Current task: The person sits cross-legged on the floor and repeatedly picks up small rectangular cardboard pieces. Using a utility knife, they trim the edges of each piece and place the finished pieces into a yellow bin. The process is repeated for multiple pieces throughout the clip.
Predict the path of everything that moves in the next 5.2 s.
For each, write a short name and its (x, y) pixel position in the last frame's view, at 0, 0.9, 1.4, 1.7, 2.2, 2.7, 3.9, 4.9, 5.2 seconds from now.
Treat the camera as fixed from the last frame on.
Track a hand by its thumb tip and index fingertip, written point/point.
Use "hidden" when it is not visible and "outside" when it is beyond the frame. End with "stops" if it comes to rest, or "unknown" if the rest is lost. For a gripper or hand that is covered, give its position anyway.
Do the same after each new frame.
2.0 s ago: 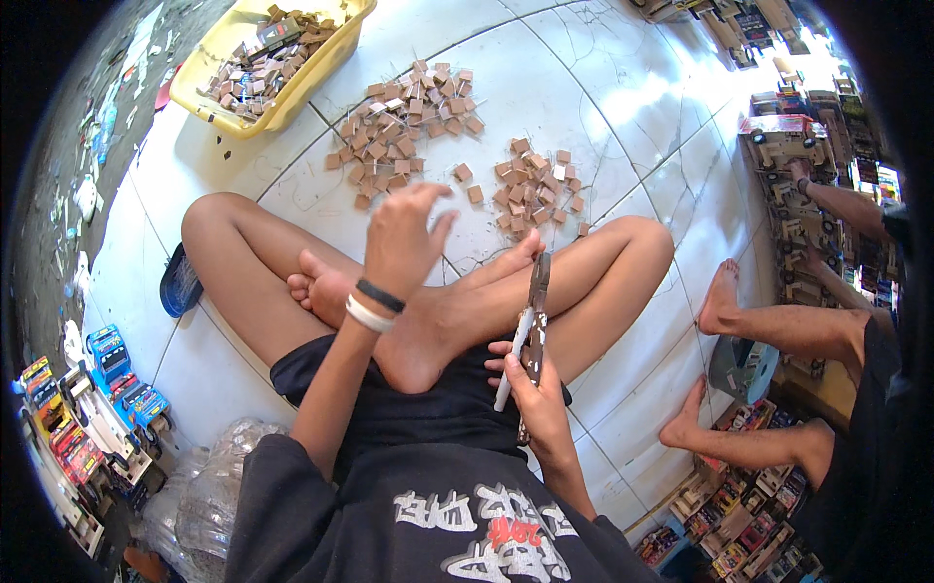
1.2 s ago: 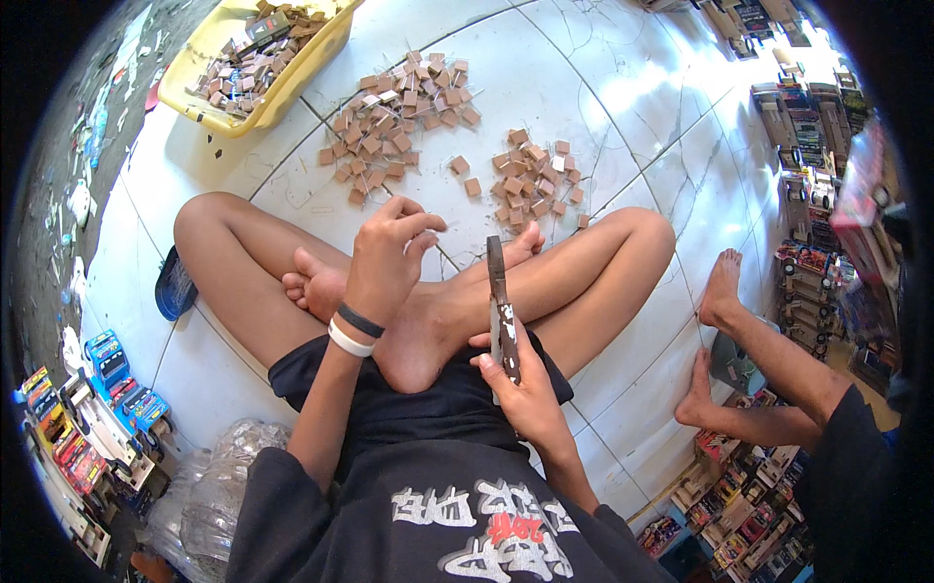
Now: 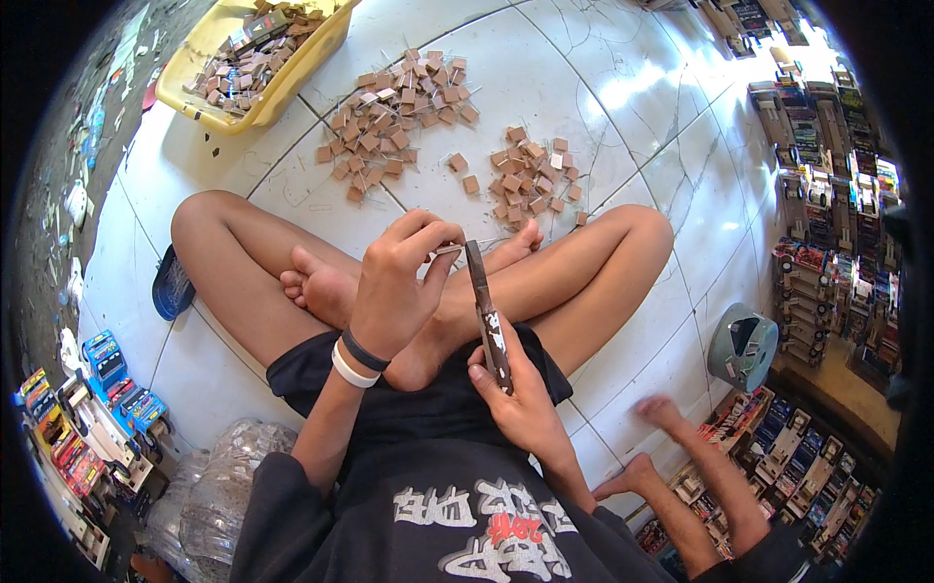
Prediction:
metal pliers with worn handles: (486, 313) (495, 306) (494, 319) (493, 322) (487, 327) (493, 336) (491, 327) (505, 326) (528, 320)
small brown square piece with wire: (447, 249) (434, 217) (433, 229) (431, 228) (432, 240) (450, 237) (461, 258) (482, 271) hidden
left hand: (447, 254)/(454, 240) (440, 229)/(439, 213) (438, 236)/(446, 230) (434, 234)/(445, 230) (465, 253)/(469, 228) (427, 242)/(444, 224) (446, 261)/(451, 241) (469, 266)/(475, 250) (464, 243)/(472, 228)
right hand: (473, 372)/(489, 308) (477, 355)/(509, 286) (480, 374)/(498, 299) (473, 372)/(498, 300) (470, 384)/(492, 309) (496, 414)/(478, 324) (482, 397)/(489, 313) (483, 371)/(487, 361) (503, 353)/(511, 321)

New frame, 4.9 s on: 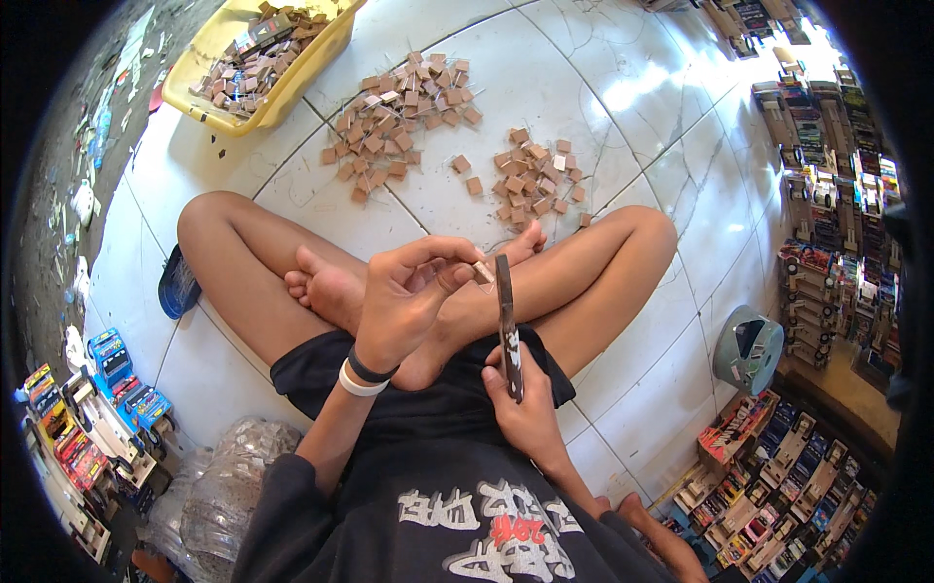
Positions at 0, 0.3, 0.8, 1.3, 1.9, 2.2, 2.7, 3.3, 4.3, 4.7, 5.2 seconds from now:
metal pliers with worn handles: (508, 326) (530, 321) (528, 320) (496, 311) (486, 314) (486, 312) (485, 310) (482, 311) (498, 316) (487, 318) (485, 322)
small brown square piece with wire: (378, 176) (378, 176) (403, 183) (428, 190) (441, 225) (448, 233) (449, 236) (444, 237) (421, 227) (426, 235) (421, 239)
left hand: (470, 266)/(477, 250) (467, 244)/(475, 229) (390, 170)/(388, 155) (412, 194)/(417, 186) (442, 234)/(432, 211) (448, 245)/(443, 222) (447, 246)/(443, 227) (448, 246)/(443, 228) (417, 231)/(418, 216) (422, 239)/(423, 225) (448, 247)/(450, 224)
right hand: (485, 371)/(489, 362) (506, 353)/(514, 322) (503, 355)/(522, 309) (481, 369)/(486, 303) (464, 368)/(489, 294) (466, 375)/(483, 300) (465, 374)/(489, 296) (459, 371)/(486, 292) (485, 368)/(502, 294) (475, 372)/(496, 296) (473, 376)/(493, 297)

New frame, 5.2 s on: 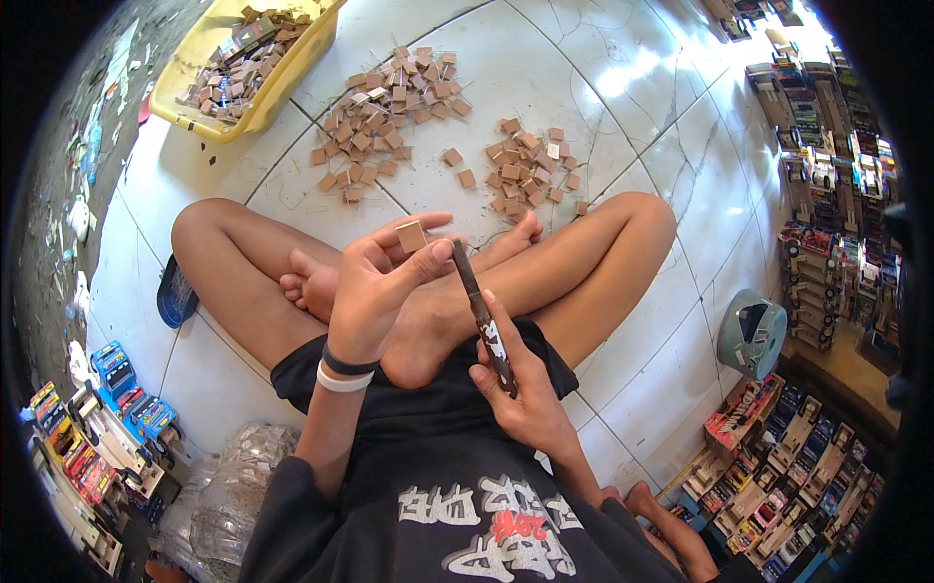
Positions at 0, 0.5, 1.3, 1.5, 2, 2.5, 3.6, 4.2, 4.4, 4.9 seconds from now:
metal pliers with worn handles: (483, 316) (485, 322) (484, 317) (483, 317) (499, 318) (537, 313) (487, 309) (490, 310) (480, 311) (502, 298)
small brown square piece with wire: (412, 236) (429, 232) (444, 246) (441, 246) (464, 262) hidden hidden hidden hidden hidden
small brown square piece with wire: hidden hidden hidden hidden hidden hidden (438, 230) (450, 235) (445, 240) (415, 221)
left hand: (441, 242)/(443, 219) (422, 238)/(434, 221) (442, 258)/(447, 237) (440, 258)/(446, 235) (459, 269)/(464, 251) (390, 203)/(391, 182) (435, 242)/(427, 220) (449, 246)/(444, 223) (444, 250)/(437, 229) (418, 231)/(411, 205)
right hand: (473, 371)/(490, 291) (500, 397)/(470, 316) (484, 384)/(482, 308) (484, 386)/(481, 308) (474, 368)/(472, 359) (509, 342)/(504, 323) (468, 379)/(493, 291) (472, 380)/(495, 293) (470, 367)/(487, 288) (482, 351)/(508, 278)

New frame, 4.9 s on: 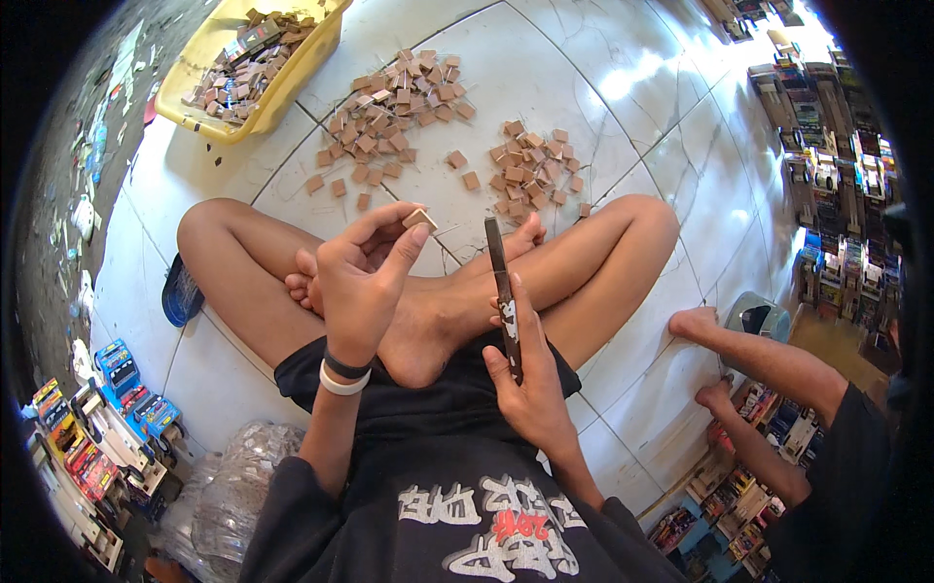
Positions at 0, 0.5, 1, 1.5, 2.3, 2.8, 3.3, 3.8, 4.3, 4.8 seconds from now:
metal pliers with worn handles: (505, 299) (491, 319) (490, 321) (479, 339) (475, 333) (492, 328) (491, 326) (490, 328) (520, 326) (557, 306)
small brown square piece with wire: (419, 222) (428, 231) (428, 240) (428, 245) (423, 237) (439, 254) (449, 262) (446, 265) (484, 272) hidden
left hand: (422, 231)/(415, 206) (432, 239)/(431, 220) (458, 242)/(458, 222) (447, 257)/(459, 238) (423, 244)/(436, 241) (449, 271)/(454, 258) (454, 276)/(461, 260) (453, 279)/(460, 262) (485, 289)/(492, 272) (427, 211)/(410, 189)
right hand: (485, 351)/(511, 279) (477, 377)/(496, 298) (475, 373)/(496, 297) (501, 413)/(471, 327) (490, 406)/(468, 322) (491, 407)/(494, 313) (490, 402)/(492, 312) (487, 401)/(481, 328) (506, 374)/(513, 351) (533, 338)/(540, 300)

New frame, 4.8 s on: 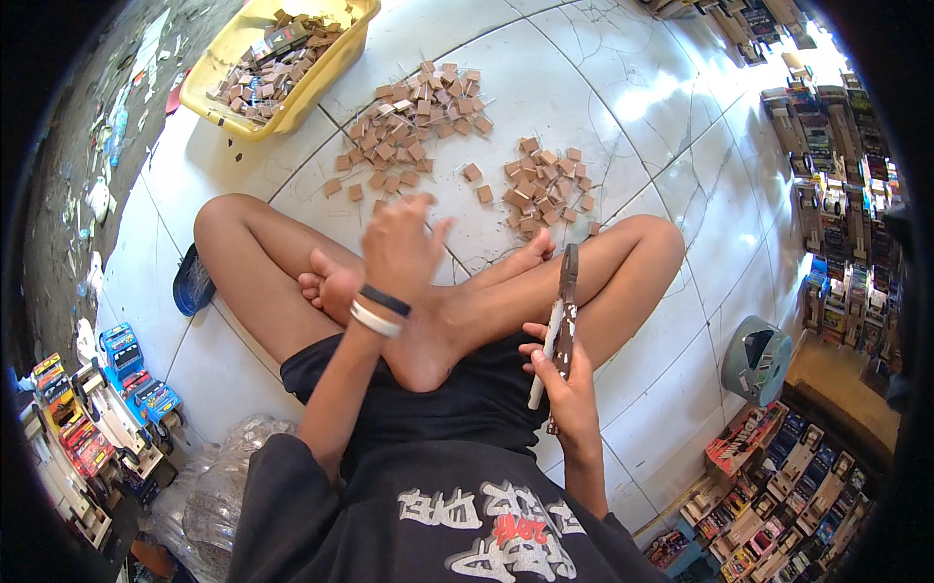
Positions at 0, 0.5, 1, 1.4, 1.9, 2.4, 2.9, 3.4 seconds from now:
metal pliers with worn handles: (562, 321) (536, 317) (529, 317) (503, 319) (496, 320) (499, 319) (498, 319) (492, 316)
small brown square piece with wire: hidden hidden hidden (441, 232) (458, 252) (453, 253) stops
left hand: (440, 222)/(425, 199) (381, 209)/(373, 190) (391, 203)/(382, 193) (440, 236)/(439, 223) (461, 259)/(463, 243) (458, 260)/(459, 242) (456, 261)/(465, 239) (449, 260)/(460, 236)
right hand: (537, 350)/(545, 315) (514, 358)/(525, 307) (506, 360)/(515, 309) (487, 377)/(510, 302) (480, 382)/(503, 301) (482, 381)/(506, 302) (484, 382)/(503, 300) (474, 381)/(497, 299)

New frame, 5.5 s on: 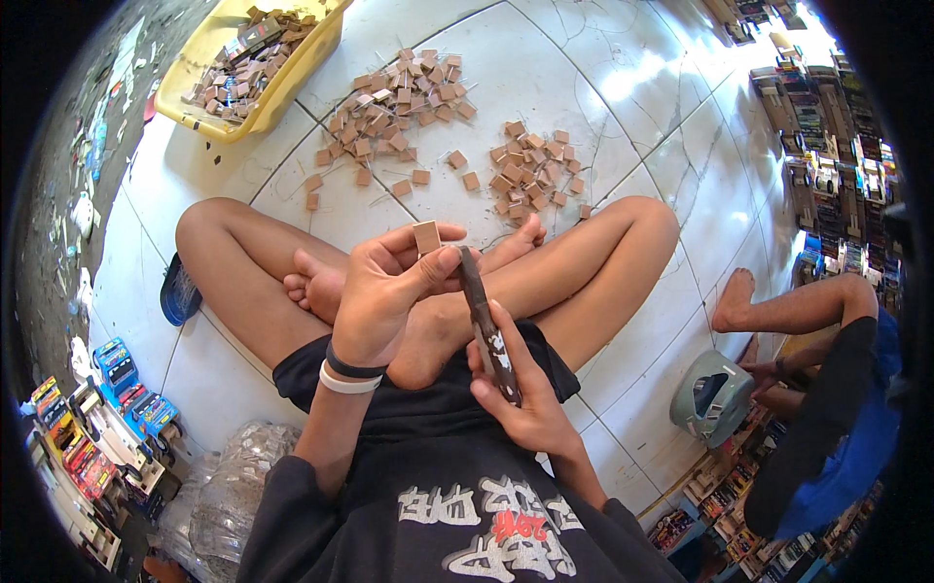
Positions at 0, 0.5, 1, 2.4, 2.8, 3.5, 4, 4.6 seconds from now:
metal pliers with worn handles: (486, 324) (482, 327) (484, 319) (477, 333) (490, 322) (545, 301) (512, 302) (484, 314)
small brown square piece with wire: (426, 236) (428, 229) (447, 242) (452, 269) (465, 273) hidden hidden hidden
small brown square piece with wire: (311, 201) (311, 201) (311, 201) (311, 201) (311, 201) (350, 210) (377, 216) (436, 247)
left hand: (451, 248)/(460, 230) (423, 235)/(436, 221) (448, 252)/(456, 234) (443, 276)/(456, 257) (453, 280)/(469, 263) (315, 193)/(293, 172) (394, 220)/(386, 193) (441, 249)/(440, 215)
right hand: (472, 387)/(485, 305) (477, 395)/(488, 302) (477, 391)/(490, 295) (460, 388)/(442, 376) (470, 364)/(475, 363) (522, 332)/(528, 298) (488, 341)/(492, 311) (470, 369)/(490, 297)

